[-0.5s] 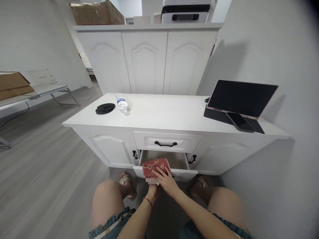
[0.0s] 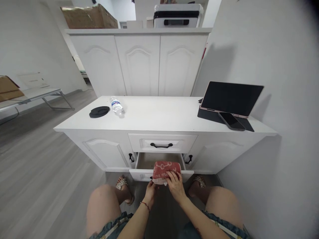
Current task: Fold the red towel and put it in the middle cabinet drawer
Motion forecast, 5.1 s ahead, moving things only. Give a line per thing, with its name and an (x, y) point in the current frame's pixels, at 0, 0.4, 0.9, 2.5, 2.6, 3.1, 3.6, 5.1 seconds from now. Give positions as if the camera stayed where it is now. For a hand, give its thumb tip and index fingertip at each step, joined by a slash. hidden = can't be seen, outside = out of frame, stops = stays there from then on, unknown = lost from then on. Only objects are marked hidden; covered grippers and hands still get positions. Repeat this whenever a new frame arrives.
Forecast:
red patterned towel: (166, 171) (178, 172) (181, 179) hidden (142, 182) (145, 179) (160, 178) (187, 189)
left hand: (159, 180)/(157, 181) (158, 178)/(156, 182) (158, 178)/(156, 182) (144, 196)/(143, 196) (142, 201)/(141, 202) (154, 198)/(152, 196) (159, 189)/(157, 184) (158, 176)/(157, 177)
right hand: (169, 180)/(165, 178) (181, 183)/(177, 178) (177, 183)/(178, 179) unknown

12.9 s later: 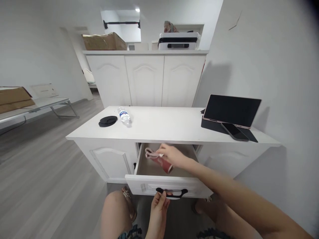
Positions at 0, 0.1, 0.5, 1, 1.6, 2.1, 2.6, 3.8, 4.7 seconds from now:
red patterned towel: (159, 160) (155, 169) (156, 170) (152, 163) (160, 151) (171, 151) (178, 157) (165, 176) (159, 165)
white drawer with black handle: (170, 179) (170, 181) (171, 184) (170, 187) (171, 189) stops
left hand: (165, 192)/(164, 195) (165, 193)/(165, 197) (166, 197)/(165, 198) (166, 202)/(166, 204) (166, 204)/(166, 206) (166, 204)/(166, 204) (166, 204)/(165, 205) (166, 204)/(166, 202) (166, 204)/(165, 207)
right hand: (161, 156)/(156, 156) (160, 169)/(155, 172) (164, 187)/(154, 185) (159, 170)/(151, 170) (161, 159)/(156, 156) (172, 159)/(169, 155) (176, 161)/(175, 159) (171, 191)/(166, 189) (160, 171)/(160, 172)

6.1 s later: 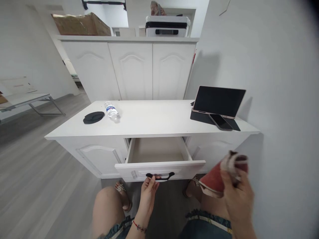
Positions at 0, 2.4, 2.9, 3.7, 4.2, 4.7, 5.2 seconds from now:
red patterned towel: (221, 175) (153, 164) (175, 164) (183, 170) (167, 173) (133, 176) (132, 167)
white drawer with black handle: (160, 167) hidden (159, 159) stops
right hand: (221, 171)/(224, 167) (148, 175)/(143, 172) (172, 173)/(168, 168) (175, 174)/(176, 169) (161, 175)/(162, 174) (141, 175)/(143, 173) (147, 170)/(146, 168)

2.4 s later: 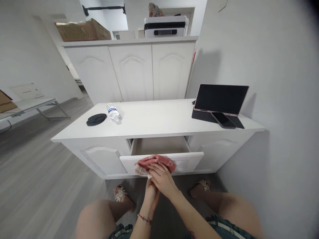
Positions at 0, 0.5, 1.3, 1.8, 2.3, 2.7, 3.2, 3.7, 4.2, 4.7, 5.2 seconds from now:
red patterned towel: (156, 164) (177, 163) (186, 170) (170, 173) (136, 176) (134, 167) (154, 161) (178, 165) (196, 167) (180, 190) (169, 213)
white drawer with black handle: hidden (161, 159) (161, 159) (162, 160) (162, 160) (162, 160) (162, 160) (162, 159) (162, 159) (162, 156) (160, 149)
right hand: (150, 175)/(145, 171) (175, 173)/(170, 167) (178, 173)/(179, 168) (164, 175)/(165, 174) (144, 175)/(146, 172) (150, 169)/(148, 168) (170, 168)/(167, 161) (190, 167)/(189, 163) (208, 169)/(207, 166) (186, 186)/(185, 183) (171, 202)/(172, 201)

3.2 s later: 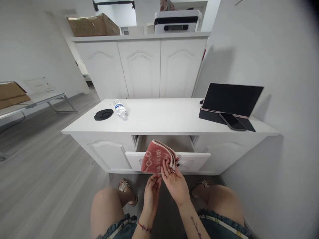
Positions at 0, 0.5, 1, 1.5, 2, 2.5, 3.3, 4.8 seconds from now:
red patterned towel: (159, 158) (182, 164) (200, 167) (183, 189) (171, 210) (171, 211) (172, 209) hidden
white drawer with black handle: hidden hidden hidden (177, 158) (177, 158) (177, 158) (177, 158) (166, 166)
white drawer with black handle: (168, 158) (167, 157) (166, 157) (166, 154) (165, 147) (164, 143) stops
left hand: (156, 179)/(155, 176) (161, 168)/(158, 169) (161, 167)/(158, 169) (162, 162)/(159, 163) (162, 152)/(157, 155) (162, 146)/(158, 149) (160, 183)/(159, 178) (161, 175)/(162, 175)
right hand: (174, 167)/(171, 159) (195, 167)/(194, 163) (213, 170)/(213, 168) (189, 186)/(188, 182) (173, 200)/(173, 198) (170, 202)/(172, 202) (168, 200)/(170, 200) unknown

